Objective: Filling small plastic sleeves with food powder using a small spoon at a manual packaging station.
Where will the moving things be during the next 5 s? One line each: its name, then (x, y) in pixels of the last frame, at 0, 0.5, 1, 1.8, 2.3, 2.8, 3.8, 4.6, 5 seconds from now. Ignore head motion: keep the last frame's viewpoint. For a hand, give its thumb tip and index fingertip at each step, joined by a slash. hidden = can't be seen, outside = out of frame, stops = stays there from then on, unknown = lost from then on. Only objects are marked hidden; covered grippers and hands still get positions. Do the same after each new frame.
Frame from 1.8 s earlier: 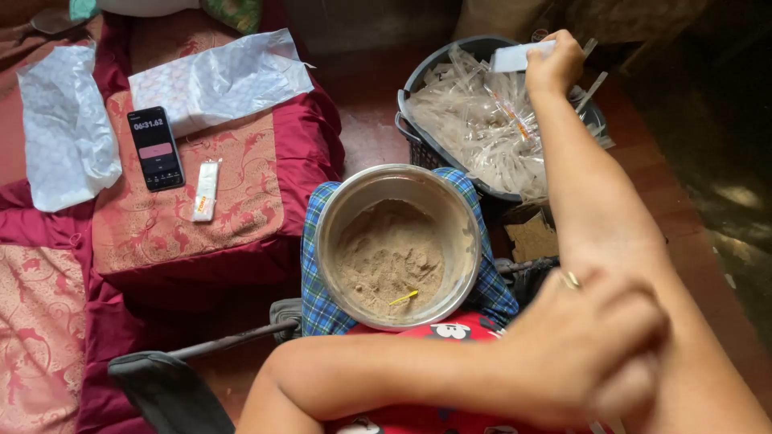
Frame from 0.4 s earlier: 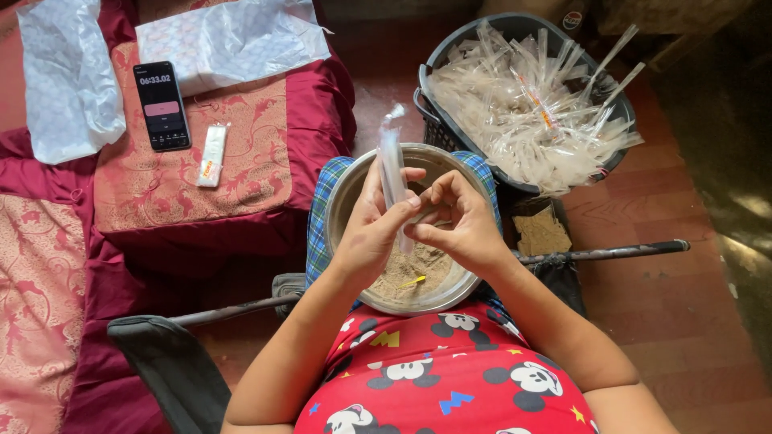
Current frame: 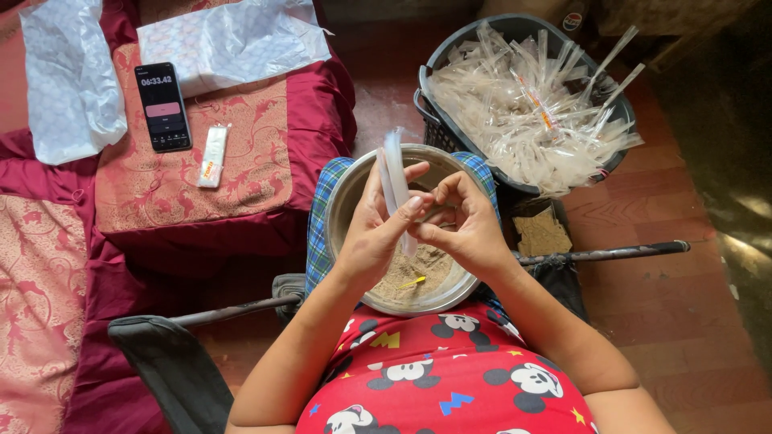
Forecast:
bundle of clear plastic sleeves: (396, 187) (397, 188) (411, 217) (322, 208) (357, 192) (352, 203) (662, 172) (512, 181) (491, 99)
left hand: (423, 200)/(388, 144) (413, 195)/(393, 146) (362, 189)/(388, 162) (263, 154)/(295, 142) (321, 127)/(361, 127) (285, 118)/(308, 125) (285, 115)/(323, 102) (435, 255)/(472, 122) (392, 238)/(400, 233)
right hand: (413, 228)/(440, 202) (419, 221)/(445, 200) (442, 199)/(451, 186) (405, 267)/(409, 243) (383, 244)/(388, 260) (416, 269)/(425, 294) (478, 160)/(475, 181) (440, 196)/(447, 195) (551, 96)/(537, 94)

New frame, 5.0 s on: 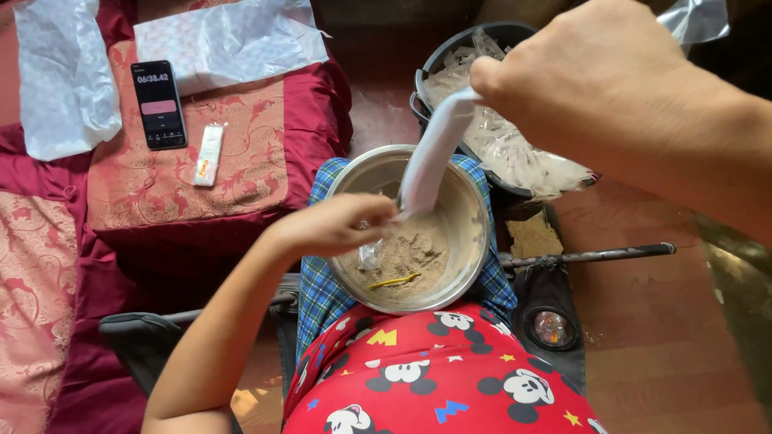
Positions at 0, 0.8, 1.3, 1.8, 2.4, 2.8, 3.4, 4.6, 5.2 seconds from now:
bundle of clear plastic sleeves: (482, 96) (401, 175) (384, 161) (231, 144) (267, 208) (277, 213) (317, 211) (306, 203) (312, 201)
single clear plastic sleeve: (369, 254) (369, 254) (369, 254) (369, 254) (363, 246) (351, 180) (335, 189) (333, 162) (328, 170)
left hand: (386, 234)/(393, 230) (416, 149)/(443, 175) (411, 155)/(420, 168) (255, 122)/(267, 117) (285, 182)/(294, 182) (300, 185)/(303, 188) (345, 182)/(349, 170) (338, 199)/(335, 206) (349, 199)/(344, 200)
right hand: (540, 95)/(526, 93) outside/(487, 33) (441, 89)/(439, 99) (391, 219)/(375, 214) (382, 246)/(374, 251) (382, 185)/(378, 174) (362, 203)/(360, 197) (388, 161)/(388, 173) (369, 169)/(369, 181)

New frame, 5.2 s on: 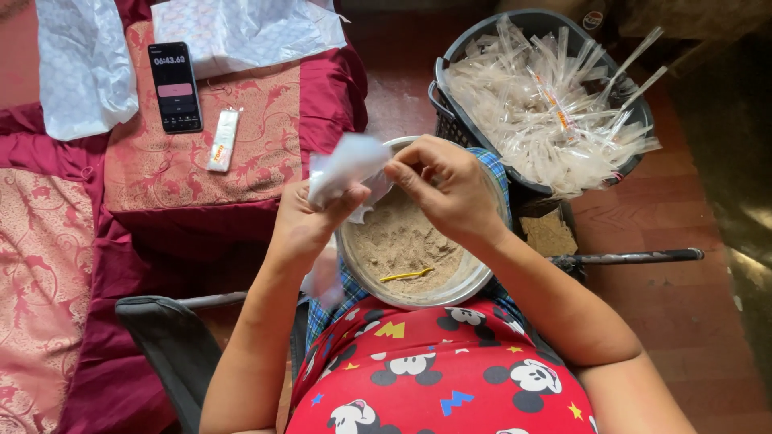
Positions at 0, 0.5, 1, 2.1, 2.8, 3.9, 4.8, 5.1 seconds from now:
bundle of clear plastic sleeves: (328, 193) (292, 201) (246, 195) (303, 214) (317, 217) (325, 214) (328, 219) (301, 209)
small yellow spoon: (408, 275) (408, 275) (408, 275) (428, 230) (408, 175) (436, 287) stops
single clear plastic sleeve: (376, 187) (340, 173) (290, 166) (346, 197) (357, 199) (366, 196) (395, 129) (344, 168)
left hand: (366, 193)/(361, 194) (327, 194)/(319, 178) (285, 190)/(273, 176) (329, 218)/(333, 205) (343, 218)/(346, 208) (353, 215)/(355, 203) (365, 224)/(370, 212) (330, 197)/(335, 187)
right hand: (390, 164)/(389, 176) (398, 220)/(390, 207) (390, 249)/(380, 237) (410, 219)/(397, 205) (433, 156)/(431, 148) (394, 214)/(395, 184) (433, 58)/(436, 65) (355, 195)/(356, 193)

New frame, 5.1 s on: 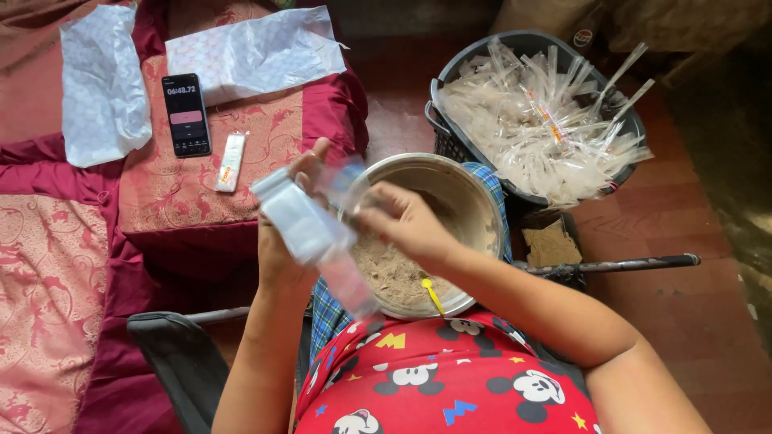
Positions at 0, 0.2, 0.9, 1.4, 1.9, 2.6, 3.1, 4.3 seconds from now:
bundle of clear plastic sleeves: (304, 227) (304, 210) (273, 219) (314, 215) (247, 220) (308, 203) (306, 208) (321, 221)
single clear plastic sleeve: (344, 187) (341, 184) (465, 174) (388, 280) (409, 284) (376, 178) (362, 193) (400, 187)
left hand: (331, 215)/(336, 205) (318, 217)/(322, 204) (254, 176)/(264, 136) (282, 155)/(304, 140) (214, 153)/(233, 158) (351, 199)/(366, 206) (335, 219)/(348, 199) (353, 225)/(349, 196)
right hand: (355, 213)/(356, 210) (358, 205)/(359, 202) (519, 153)/(513, 145) (353, 296)/(366, 293) (396, 274)/(401, 275) (395, 152)/(392, 158) (369, 189)/(365, 190) (473, 109)/(472, 118)

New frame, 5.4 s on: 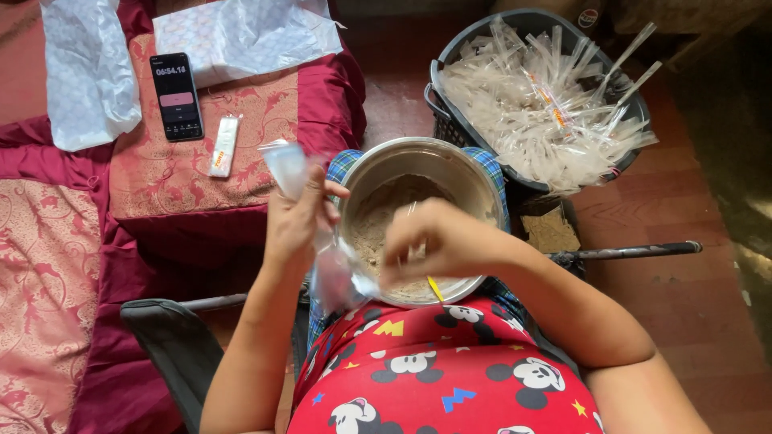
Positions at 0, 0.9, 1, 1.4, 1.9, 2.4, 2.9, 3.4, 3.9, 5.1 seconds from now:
bundle of clear plastic sleeves: (308, 217) (310, 206) (301, 206) (299, 204) (308, 206) (313, 204) (292, 204) (315, 208) (313, 204) (290, 187)
small yellow spoon: (434, 288) (434, 288) (434, 288) (436, 285) (400, 212) (415, 152) (410, 279) (408, 293) stops
single clear plastic sleeve: (359, 275) (374, 183) (360, 180) (349, 174) (366, 187) (367, 185) (321, 168) (360, 160) (362, 161) (336, 193)
left hand: (319, 167)/(344, 191) (356, 199)/(352, 196) (350, 196)/(342, 190) (343, 190)/(338, 184) (352, 197)/(349, 193) (354, 197)/(351, 189) (333, 188)/(327, 191) (361, 206)/(350, 193) (355, 215)/(359, 207) (317, 186)/(322, 170)
right hand: (383, 282)/(382, 276) (413, 189)/(396, 156) (437, 233)/(415, 216) (457, 309)/(444, 307) (403, 204)/(400, 198) (430, 137)/(430, 129) (416, 268)/(418, 277) (372, 148)/(373, 147) (372, 99)/(377, 103) (349, 231)/(341, 216)

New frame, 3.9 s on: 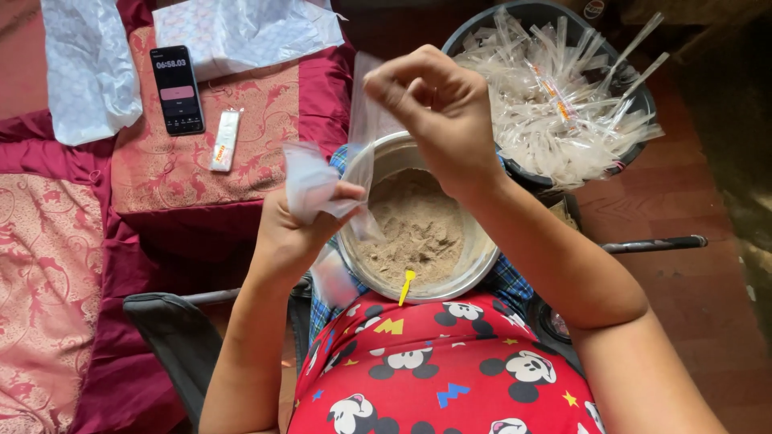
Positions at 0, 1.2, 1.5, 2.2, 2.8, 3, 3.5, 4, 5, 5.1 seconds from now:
bundle of clear plastic sleeves: (311, 195) (288, 178) (322, 194) (308, 207) (306, 214) (320, 202) (325, 202) (303, 200) (310, 196) (314, 195)
small yellow spoon: (407, 286) (407, 286) (407, 286) (407, 286) (407, 286) (407, 286) (407, 286) (407, 239) (407, 147) (400, 152)
single clear plastic sleeve: (361, 151) (335, 184) (361, 194) (560, 23) hidden hidden hidden hidden hidden hidden
single clear plastic sleeve: hidden hidden hidden hidden (353, 265) (361, 259) (378, 181) (356, 173) (367, 173) (369, 175)
left hand: (354, 206)/(358, 198) (316, 177)/(320, 161) (355, 201)/(355, 187) (336, 191)/(338, 207) (318, 163)/(337, 186) (369, 191)/(373, 189) (364, 196)/(359, 201) (348, 187)/(340, 182) (354, 186)/(345, 179) (358, 187)/(349, 179)
right hand: (369, 87)/(375, 91) (348, 222)/(340, 208) (370, 165)/(369, 163) (535, 16)/outside (379, 274)/(378, 268) (372, 226)/(375, 225) (393, 164)/(398, 181) (398, 301)/(397, 305) (420, 124)/(422, 118) (411, 132)/(411, 125)

